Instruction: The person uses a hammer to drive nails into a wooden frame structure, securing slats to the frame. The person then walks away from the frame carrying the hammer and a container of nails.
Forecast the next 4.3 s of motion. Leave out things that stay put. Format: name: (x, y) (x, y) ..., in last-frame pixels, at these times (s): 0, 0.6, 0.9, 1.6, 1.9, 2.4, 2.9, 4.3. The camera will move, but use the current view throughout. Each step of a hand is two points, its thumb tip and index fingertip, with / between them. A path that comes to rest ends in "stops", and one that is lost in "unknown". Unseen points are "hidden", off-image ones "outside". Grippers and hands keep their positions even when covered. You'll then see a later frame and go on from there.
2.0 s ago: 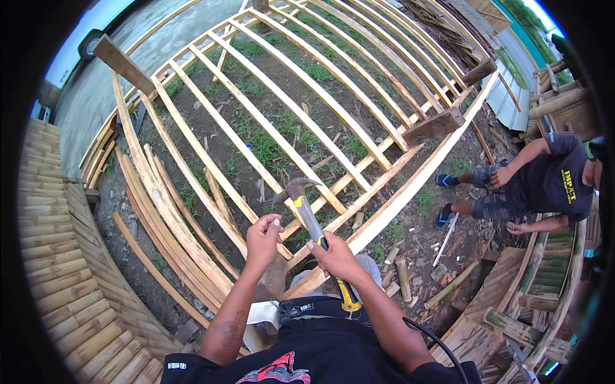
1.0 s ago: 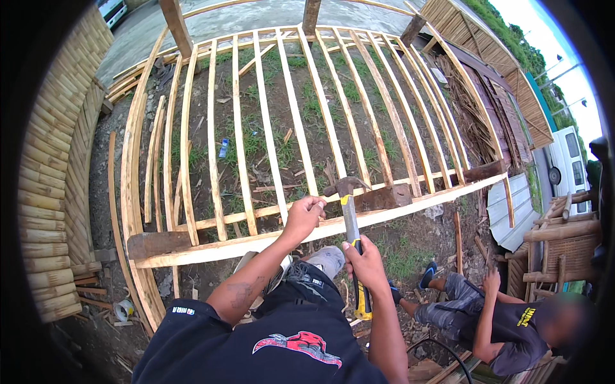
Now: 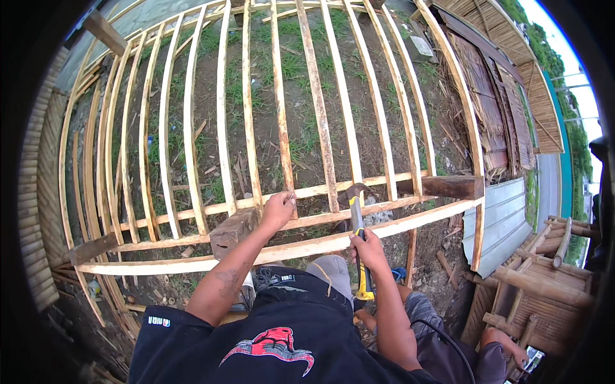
claw hammer with yellow and grey handle: (359, 238) (346, 231) (318, 216) (292, 218) (300, 218) (294, 222) (343, 220) (391, 213)
left hand: (293, 199)/(293, 199) (273, 235)/(271, 233) (273, 232)/(271, 235) (282, 236)/(280, 239) (283, 237)/(279, 239) (282, 241)/(279, 243) (283, 242)/(280, 245) (394, 223)/(391, 223)
right hand: (350, 236)/(353, 240) (350, 242)/(345, 228) (320, 222)/(317, 216) (300, 220)/(297, 216) (312, 222)/(305, 213) (307, 227)/(301, 219) (341, 218)/(343, 223) (391, 216)/(389, 214)

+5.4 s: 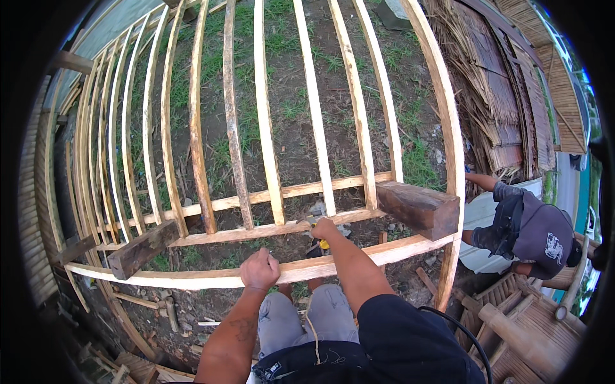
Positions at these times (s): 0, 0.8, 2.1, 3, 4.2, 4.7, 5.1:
claw hammer with yellow and grey handle: (317, 230) (267, 234) (274, 228) (285, 236) (265, 232) (253, 230) (189, 226)
left hand: (271, 257)/(267, 258) (277, 259)/(272, 260) (277, 259)/(273, 260) (287, 259)/(282, 254) (199, 259)/(198, 254) (204, 260)/(203, 257) (211, 262)/(210, 260)
right hand: (313, 231)/(318, 230) (274, 243)/(278, 239) (282, 237)/(285, 232) (290, 244)/(292, 235) (264, 223)/(261, 227) (248, 237)/(251, 240) (200, 232)/(201, 225)

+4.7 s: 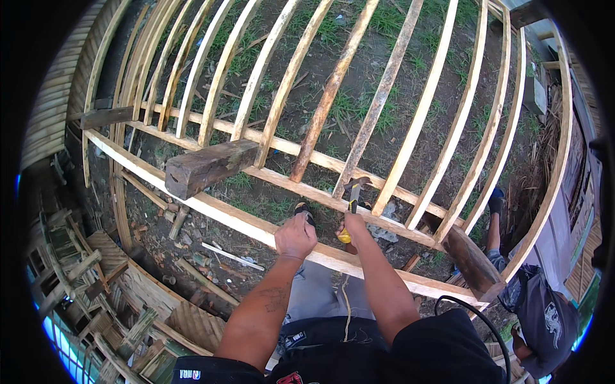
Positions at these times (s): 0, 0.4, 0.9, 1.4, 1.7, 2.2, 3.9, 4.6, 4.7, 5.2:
claw hammer with yellow and grey handle: (352, 208) (292, 171) (289, 165) (331, 195) (328, 190) (321, 192) (351, 222) (345, 330) (342, 321) (382, 237)
metal nail: hidden hidden hidden hidden hidden hidden hidden (379, 299) (385, 301) (402, 237)
left hand: (306, 223)/(305, 218) (312, 228)/(309, 223) (319, 230)/(314, 228) (319, 229)/(314, 229) (319, 229)/(314, 228) (319, 227)/(314, 222) (305, 221)/(302, 219) (377, 305)/(377, 297) (382, 303)/(379, 294) (403, 239)/(405, 236)
right hand: (345, 213)/(344, 216) (306, 185)/(305, 176) (300, 176)/(298, 163) (326, 202)/(324, 200) (324, 200)/(323, 199) (322, 199)/(321, 197) (350, 240)/(357, 232) (348, 329)/(344, 327) (350, 319)/(346, 318) (390, 237)/(385, 237)

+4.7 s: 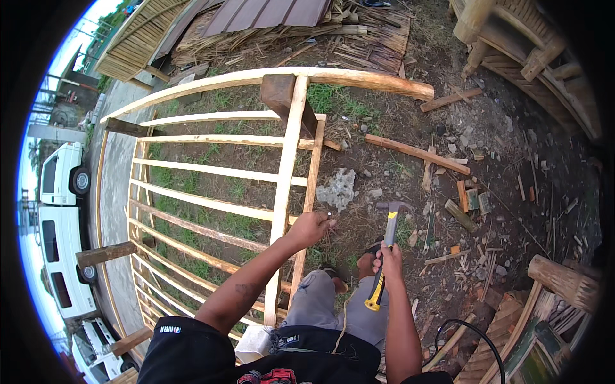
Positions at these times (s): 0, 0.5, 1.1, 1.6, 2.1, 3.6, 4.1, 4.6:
claw hammer with yellow and grey handle: (387, 252) (317, 212) (344, 213) (348, 216) (341, 212) (329, 213) (330, 216) (339, 217)
metal nail: (332, 218) (325, 183) (314, 189) (312, 189) (316, 190) hidden hidden hidden
left hand: (331, 223)/(323, 229) (326, 181)/(323, 180) (314, 190)/(311, 189) (312, 191)/(309, 187) (314, 190)/(313, 189) (297, 185)/(300, 188) stops
right hand: (383, 243)/(383, 247) (315, 204)/(317, 208) (343, 205)/(341, 210) (344, 210)/(342, 214) (341, 205)/(341, 209) (333, 206)/(333, 212) (328, 206)/(329, 211) (334, 208)/(333, 212)

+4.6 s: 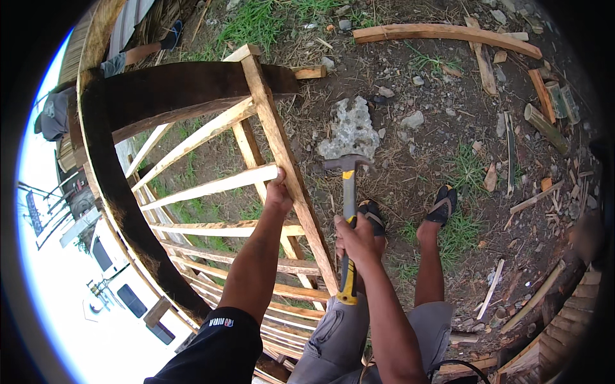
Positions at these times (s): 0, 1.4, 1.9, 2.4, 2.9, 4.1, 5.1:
claw hammer with yellow and grey handle: (350, 223) (391, 293) outside outside outside (358, 276) (407, 270)
metal nail: hidden hidden hidden hidden outside (335, 208) (323, 212)
left hand: (280, 165)/(288, 164) (294, 243)/(292, 233) outside outside outside (328, 214)/(326, 213) (321, 222)/(322, 220)
right hand: (333, 211)/(337, 213) (374, 279)/(383, 291) outside outside outside (357, 265)/(354, 273) (409, 263)/(396, 263)

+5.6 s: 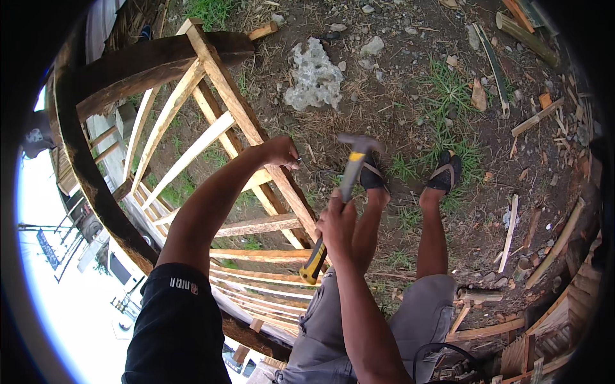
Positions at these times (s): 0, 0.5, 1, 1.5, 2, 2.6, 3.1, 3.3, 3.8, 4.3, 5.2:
claw hammer with yellow and grey handle: (339, 204) (396, 206) (396, 209) (332, 207) (308, 217) (353, 208) (362, 239) (442, 306) outside outside (396, 325)
metal nail: hidden hidden hidden hidden hidden hidden hidden hidden hidden outside (352, 287)
left hand: (293, 167)/(292, 165) (262, 176)/(274, 174) (269, 172)/(278, 167) (268, 169)/(278, 164) (269, 169)/(278, 164) (258, 172)/(282, 167) (266, 175)/(272, 181) (305, 293)/(307, 265) outside outside (348, 298)/(345, 290)
right hand: (366, 188)/(358, 199) (401, 191)/(384, 197) (431, 191)/(414, 191) (372, 180)/(360, 185) (345, 185)/(340, 191) (344, 193)/(338, 195) (354, 216)/(353, 231) (428, 281)/(432, 300) outside outside (387, 312)/(388, 320)

